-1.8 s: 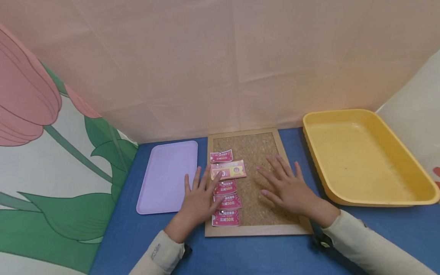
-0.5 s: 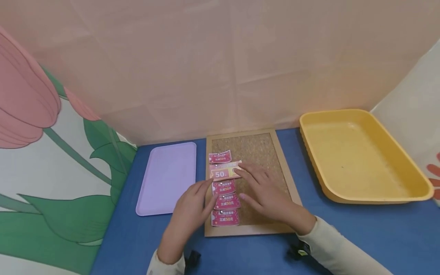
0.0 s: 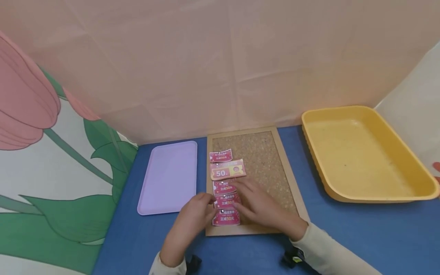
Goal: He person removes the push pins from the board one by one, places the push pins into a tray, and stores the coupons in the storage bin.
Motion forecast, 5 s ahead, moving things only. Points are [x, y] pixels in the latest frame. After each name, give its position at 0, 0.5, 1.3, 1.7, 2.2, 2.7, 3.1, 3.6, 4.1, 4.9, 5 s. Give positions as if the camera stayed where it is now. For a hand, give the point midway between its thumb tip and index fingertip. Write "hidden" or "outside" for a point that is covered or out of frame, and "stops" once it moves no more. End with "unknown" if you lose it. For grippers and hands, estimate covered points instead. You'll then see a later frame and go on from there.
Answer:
right hand: [237, 194] [242, 205] [247, 211] stops

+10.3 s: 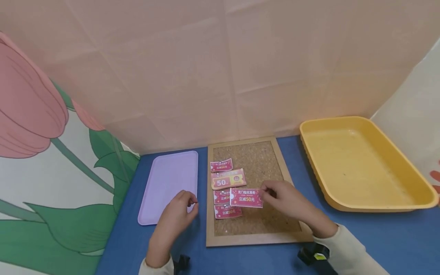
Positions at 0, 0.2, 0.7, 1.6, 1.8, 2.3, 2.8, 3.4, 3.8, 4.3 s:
pink coupon: [247, 198] [253, 190] [285, 176] [306, 180] [312, 176] [324, 167] [333, 166] [339, 169] [341, 171] [338, 187]
left hand: [205, 205] [205, 205] [188, 202] [177, 204] stops
right hand: [267, 196] [275, 189] [307, 179] [329, 184] [337, 181] [350, 176] [360, 175] [366, 178] stops

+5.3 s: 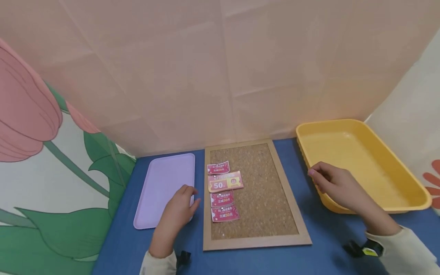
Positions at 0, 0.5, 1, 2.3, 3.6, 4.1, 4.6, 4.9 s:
left hand: [207, 198] [229, 205] stops
right hand: [317, 176] [276, 191] [249, 199] [242, 208] stops

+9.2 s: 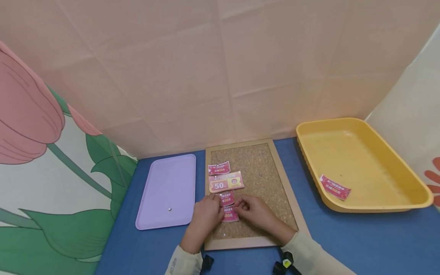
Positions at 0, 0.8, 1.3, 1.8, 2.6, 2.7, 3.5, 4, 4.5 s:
pink coupon: [229, 215] [227, 214] [227, 214] [226, 214] [226, 215] [226, 215] [228, 214] [260, 189] [302, 180]
silver push pin: hidden hidden hidden hidden hidden hidden [208, 196] [188, 194] [177, 197]
left hand: [228, 208] [230, 209] [230, 209] [231, 209] [230, 206] [230, 206] [216, 197] [196, 194] [185, 196]
right hand: [243, 209] [243, 210] [243, 209] [243, 209] [243, 209] [243, 209] [245, 205] [280, 183] [323, 174]

